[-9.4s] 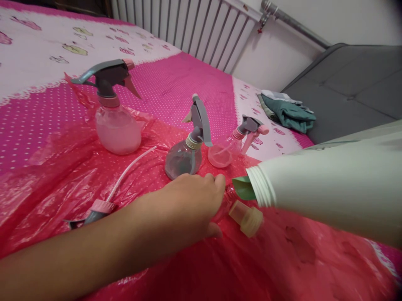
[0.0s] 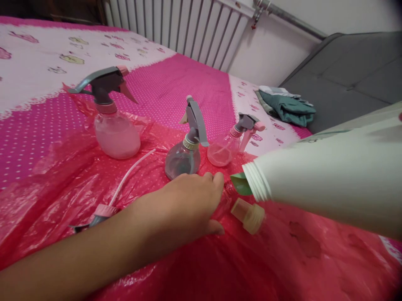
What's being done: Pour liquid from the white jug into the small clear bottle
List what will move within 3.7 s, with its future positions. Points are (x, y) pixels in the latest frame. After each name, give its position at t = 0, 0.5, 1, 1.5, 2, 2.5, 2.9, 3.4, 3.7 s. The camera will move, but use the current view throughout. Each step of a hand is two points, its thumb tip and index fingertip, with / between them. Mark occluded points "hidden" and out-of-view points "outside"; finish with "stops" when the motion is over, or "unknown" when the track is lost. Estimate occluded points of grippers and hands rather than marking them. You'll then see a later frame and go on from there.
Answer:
white jug with green spout: hidden hidden hidden hidden hidden hidden hidden outside (367, 167)
small clear bottle without spray head: (221, 204) (221, 204) (210, 199) (211, 198) (208, 202) (209, 201) (207, 201) (201, 206) (198, 204)
left hand: (220, 228)/(217, 192) (220, 229)/(217, 191) (212, 224)/(212, 192) (218, 222)/(222, 190) (213, 226)/(222, 187) (213, 225)/(218, 195) (210, 225)/(221, 183) (204, 228)/(215, 193) (196, 222)/(208, 184)

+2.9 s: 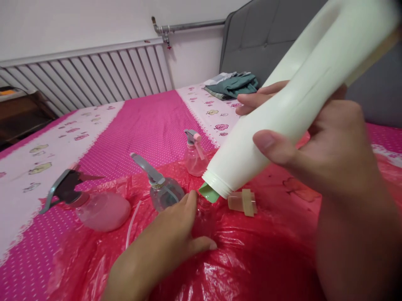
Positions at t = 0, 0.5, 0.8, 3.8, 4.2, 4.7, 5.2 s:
white jug with green spout: (301, 92) (276, 122) (274, 131) (243, 162) (277, 168) (296, 176) (323, 186)
small clear bottle without spray head: (201, 221) (198, 228) (195, 228) (186, 239) (194, 235) (197, 239) (191, 234)
left hand: (211, 241)/(206, 196) (207, 248)/(205, 208) (199, 246)/(196, 204) (194, 270)/(197, 202) (198, 274)/(203, 205) (210, 281)/(208, 212) (212, 270)/(209, 204)
right hand: (251, 127)/(239, 104) (252, 116)/(246, 123) (265, 103)/(261, 123) (260, 127)/(241, 136) (357, 150)/(270, 122) unknown

